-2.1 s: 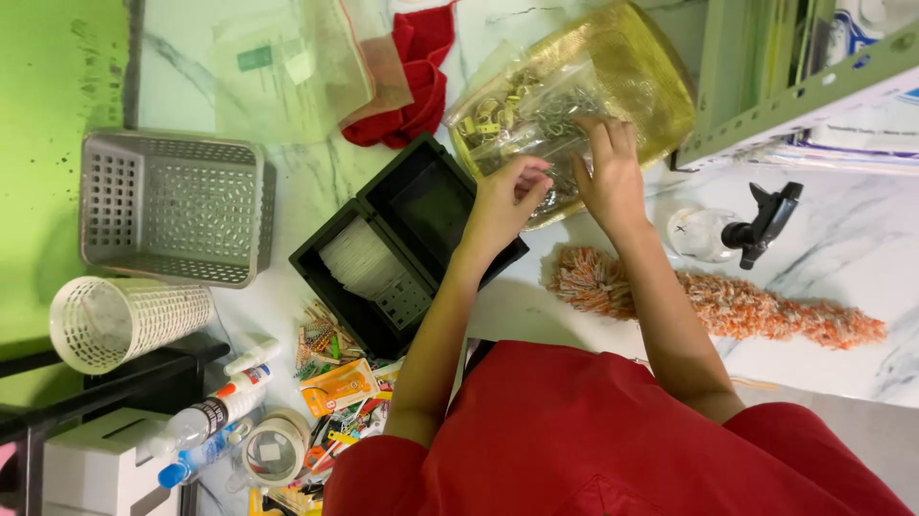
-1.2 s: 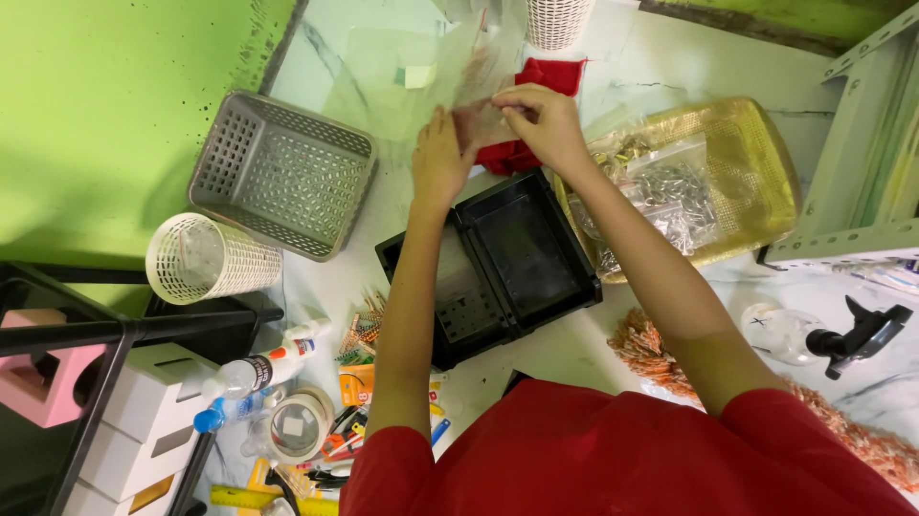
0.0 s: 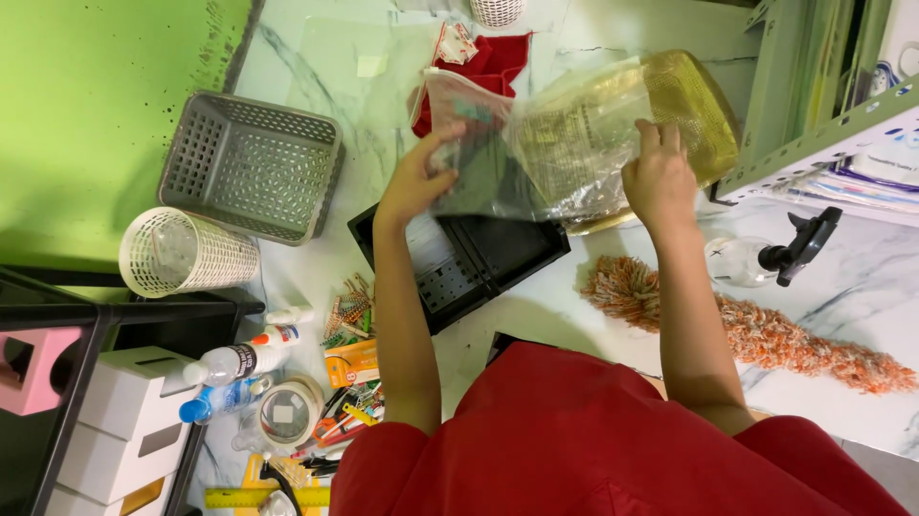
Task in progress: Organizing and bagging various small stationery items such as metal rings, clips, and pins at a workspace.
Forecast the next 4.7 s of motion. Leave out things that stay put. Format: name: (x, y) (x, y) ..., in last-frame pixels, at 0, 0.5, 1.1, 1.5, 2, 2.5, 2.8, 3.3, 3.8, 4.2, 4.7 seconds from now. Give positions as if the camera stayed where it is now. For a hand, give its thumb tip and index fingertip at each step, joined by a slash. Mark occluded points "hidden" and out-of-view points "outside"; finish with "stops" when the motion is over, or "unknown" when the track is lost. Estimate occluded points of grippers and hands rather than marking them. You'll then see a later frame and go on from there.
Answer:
large clear zip bag with teal label: (534, 151) (500, 178) (497, 194) (488, 224) (487, 231) (466, 222) (449, 228) (413, 194) (378, 188) (367, 225) (528, 211)
left hand: (453, 177)/(459, 130) (419, 154)/(410, 135) (425, 132)/(427, 121) (450, 191)/(455, 161) (454, 158)/(462, 161) (409, 157)/(405, 144) (415, 235)/(384, 213) (401, 214)/(383, 204) (392, 172)/(385, 168) (491, 187)/(492, 188) (549, 200)/(542, 202)
right hand: (644, 160)/(644, 124) (586, 171)/(564, 125) (584, 158)/(580, 123) (504, 158)/(496, 131) (501, 155)/(505, 150) (582, 159)/(581, 165) (520, 211)/(526, 200) (481, 161)/(485, 152) (488, 136)/(492, 134) (507, 231)/(513, 227) (589, 289)/(597, 257)

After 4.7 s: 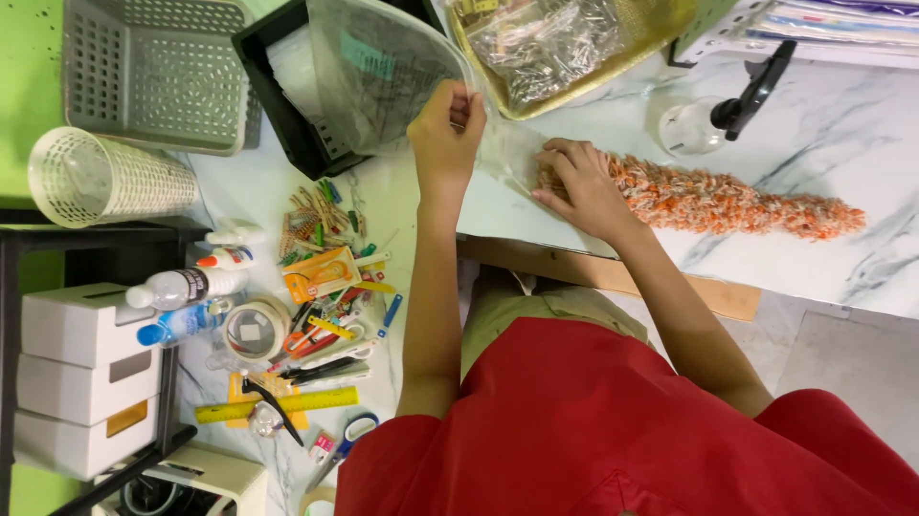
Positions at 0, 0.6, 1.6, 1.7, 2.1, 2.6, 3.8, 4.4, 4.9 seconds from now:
large clear zip bag with teal label: (416, 89) (719, 85) (565, 156) (549, 158) (534, 151) (557, 156) (557, 156) (555, 173) (571, 187)
small bag of silver metal rings: (528, 60) hidden (538, 62) (533, 65) (526, 46) (537, 69) (551, 119) (553, 81) (539, 89)
orange and white fluffy duster: (701, 199) (850, 180) (821, 184) stops
left hand: (478, 97)/(470, 99) (637, 118)/(624, 124) (525, 161)/(518, 151) (526, 159)/(516, 149) (537, 136)/(503, 112) (522, 91)/(526, 81) (495, 119)/(521, 94) (477, 110)/(482, 77) (477, 131)/(481, 106)
right hand: (534, 194)/(540, 158) (679, 154)/(694, 97) (513, 55)/(492, 19) (506, 59)/(490, 11) (498, 20)/(503, 12) (553, 4)/(547, 21) (541, 158)/(546, 92) (560, 89)/(561, 62) (544, 98)/(547, 60)

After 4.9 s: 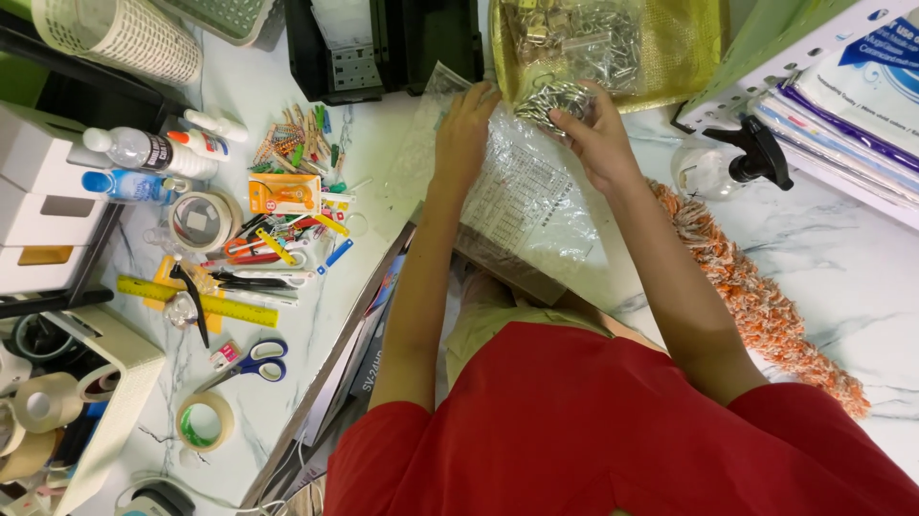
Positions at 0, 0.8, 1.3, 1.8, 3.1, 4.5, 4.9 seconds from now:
large clear zip bag with teal label: (517, 186) (495, 208) (483, 194) (470, 191) (478, 199) (482, 189) (488, 187)
small bag of silver metal rings: (551, 100) (517, 115) (466, 140) (450, 148) (422, 140) (414, 122) (410, 120)
left hand: (483, 117)/(496, 95) (474, 158)/(467, 151) (527, 158)/(528, 141) (507, 162)/(511, 150) (421, 143)/(378, 126) (451, 137)/(424, 104) (457, 131)/(431, 97)
right hand: (557, 113)/(575, 80) (517, 120)/(506, 93) (490, 137)/(485, 142) (482, 121)/(467, 125) (444, 136)/(432, 123) (454, 148)/(441, 130) (492, 141)/(479, 131)

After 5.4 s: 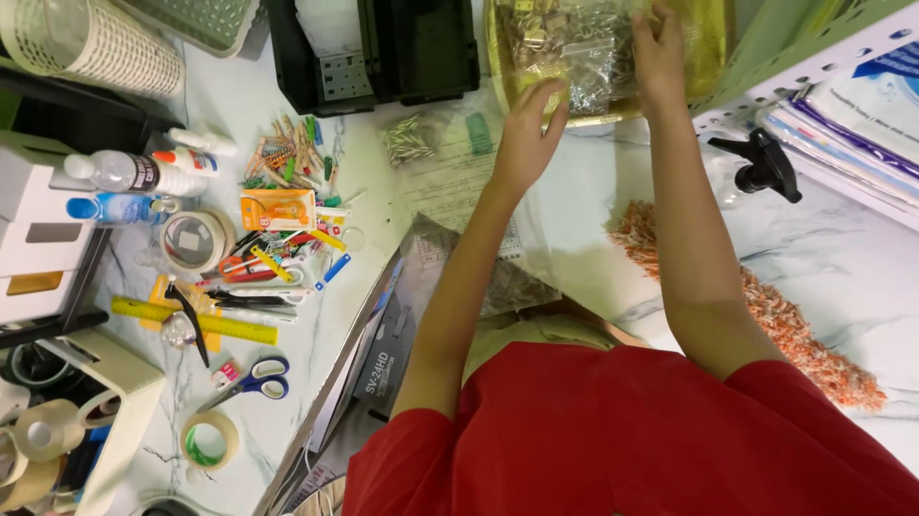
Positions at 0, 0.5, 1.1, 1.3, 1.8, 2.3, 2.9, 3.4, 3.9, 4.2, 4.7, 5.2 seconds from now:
small bag of silver metal clips: (600, 69) (608, 57) (612, 166) (615, 169) (632, 171) (620, 173) (618, 180) (604, 185) (594, 170) (595, 188) (573, 188) (540, 189)
left hand: (567, 103)/(568, 82) (577, 42)/(558, 24) (588, 152)/(587, 144) (589, 151)/(590, 146) (600, 155)/(594, 156) (593, 153)/(581, 137) (615, 198)/(613, 142) (573, 173)/(544, 154) (536, 195)/(517, 167) (533, 193)/(516, 176) (534, 200)/(517, 185) (502, 191)/(497, 191)
right hand: (638, 15)/(653, 0) (645, 14)/(645, 23) (664, 164)/(671, 148) (656, 162)/(666, 146) (645, 185)/(658, 164) (643, 161)/(645, 167) (616, 210)/(624, 158) (606, 214)/(622, 160) (577, 199)/(616, 158) (582, 189)/(628, 172) (569, 174)/(579, 163) (535, 177)/(552, 165)

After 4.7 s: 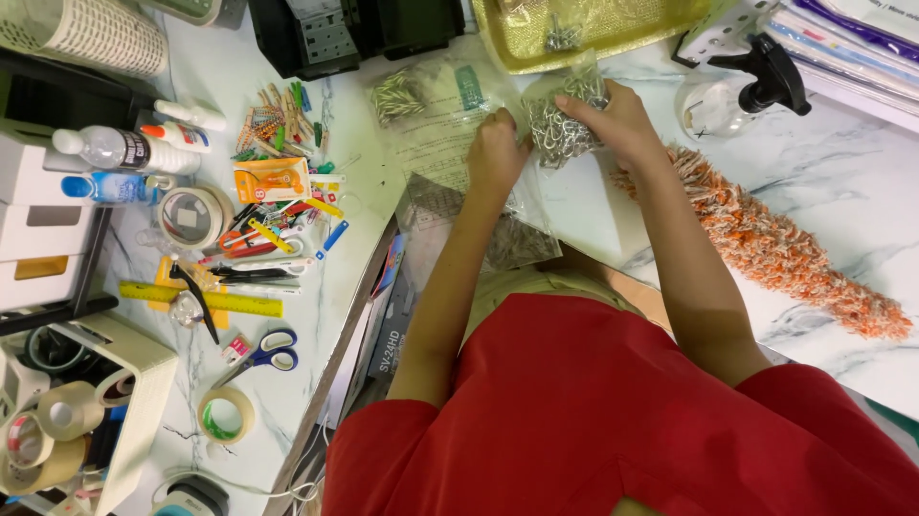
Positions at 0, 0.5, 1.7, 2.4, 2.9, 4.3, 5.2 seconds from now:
large clear zip bag with teal label: (457, 155) (434, 159) (413, 178) (405, 186) (423, 172) (393, 122) (365, 103)
small bag of silver metal clips: (564, 119) (530, 123) (429, 149) (366, 166) (373, 155) (351, 96) (327, 69)
gray perforated plastic basket: (184, 10) hidden hidden hidden hidden hidden outside
black plastic organizer box: (356, 30) (356, 30) (356, 30) (356, 30) (356, 30) (356, 30) outside
left hand: (527, 142)/(509, 126) (490, 129)/(485, 129) (470, 133)/(463, 119) (407, 170)/(402, 154) (374, 163)/(323, 146) (372, 118)/(307, 81) outside
right hand: (560, 104)/(572, 95) (523, 110)/(543, 99) (444, 148)/(438, 134) (361, 163)/(352, 131) (404, 184)/(368, 128) (387, 141)/(348, 73) (280, 0)/outside

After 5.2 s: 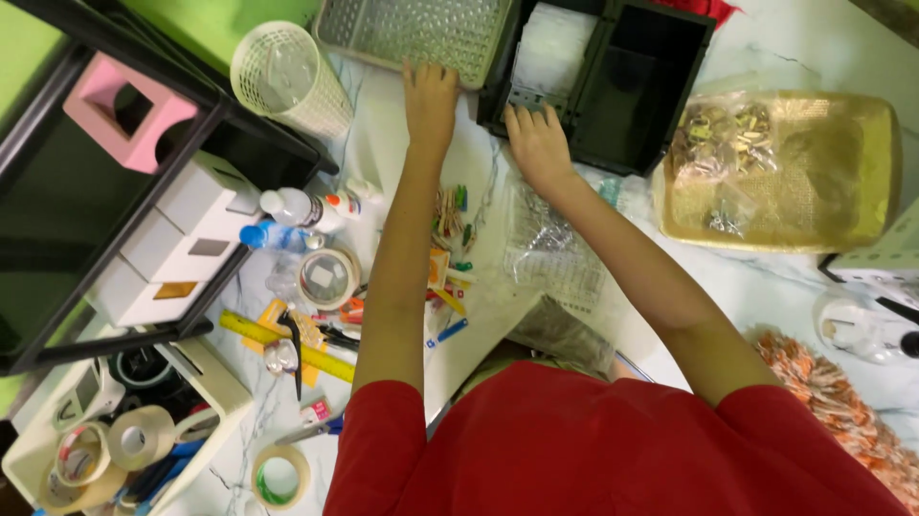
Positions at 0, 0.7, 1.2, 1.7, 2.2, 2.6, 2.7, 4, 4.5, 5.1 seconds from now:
large clear zip bag with teal label: (553, 251) (553, 251) (553, 251) (553, 251) (556, 215) (564, 190) (566, 176) (607, 165) stops
small bag of copper-colored clips: (699, 158) (699, 158) (699, 158) (699, 158) (699, 158) (699, 158) (699, 158) (704, 170) (670, 252) (671, 257)
gray perforated plastic basket: (416, 29) (402, 30) (395, 9) stops
black plastic organizer box: (596, 79) (609, 58) (588, 15) (590, 47) stops
left hand: (454, 90)/(450, 75) (483, 22)/(479, 14) (490, 22)/outside (543, 114)/(535, 65) (612, 241)/(613, 188) (627, 221)/(629, 176) (629, 205)/(633, 156) (697, 159)/(702, 144) (670, 241)/(675, 234) (685, 247)/(684, 240)
right hand: (512, 147)/(507, 107) (517, 100)/(516, 93) (505, 39)/(509, 26) (553, 97)/(546, 72) (603, 216)/(630, 183) (634, 183)/(643, 156) (642, 177)/(650, 147) (788, 163)/(793, 167) (730, 266)/(738, 264) (715, 263)/(723, 269)

